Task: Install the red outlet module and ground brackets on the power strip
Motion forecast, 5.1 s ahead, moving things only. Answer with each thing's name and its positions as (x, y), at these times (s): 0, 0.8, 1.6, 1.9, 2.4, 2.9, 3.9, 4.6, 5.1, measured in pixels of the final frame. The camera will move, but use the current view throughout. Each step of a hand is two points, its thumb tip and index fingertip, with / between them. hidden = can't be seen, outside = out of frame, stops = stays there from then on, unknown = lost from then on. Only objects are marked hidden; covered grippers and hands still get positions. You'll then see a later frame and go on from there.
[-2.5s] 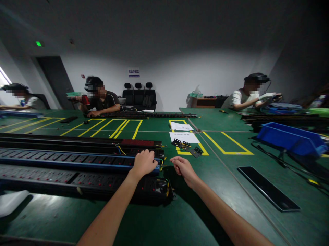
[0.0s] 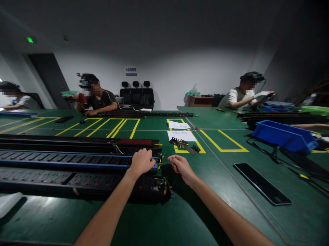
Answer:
right hand: (171, 160)/(169, 160) (170, 160)/(168, 160) (170, 160)/(168, 159) (171, 160)/(169, 160) (170, 159)/(168, 159) (170, 160)/(168, 159) (170, 160)/(168, 160) (191, 155)/(192, 146) (191, 155)/(191, 148)

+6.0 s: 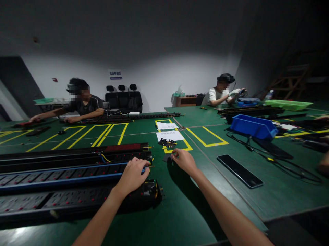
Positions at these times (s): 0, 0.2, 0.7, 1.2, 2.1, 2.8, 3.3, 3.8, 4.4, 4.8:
small dark metal bracket: (169, 157) (167, 158) (168, 157) (167, 162) (157, 167) (157, 166) (153, 168) stops
right hand: (173, 155)/(172, 155) (173, 157)/(171, 158) (173, 158)/(171, 158) (166, 167)/(163, 163) (159, 171)/(156, 167) (158, 171)/(155, 167) (159, 173)/(150, 167) (159, 175)/(149, 167) (159, 175)/(148, 168) (156, 173)/(148, 168)

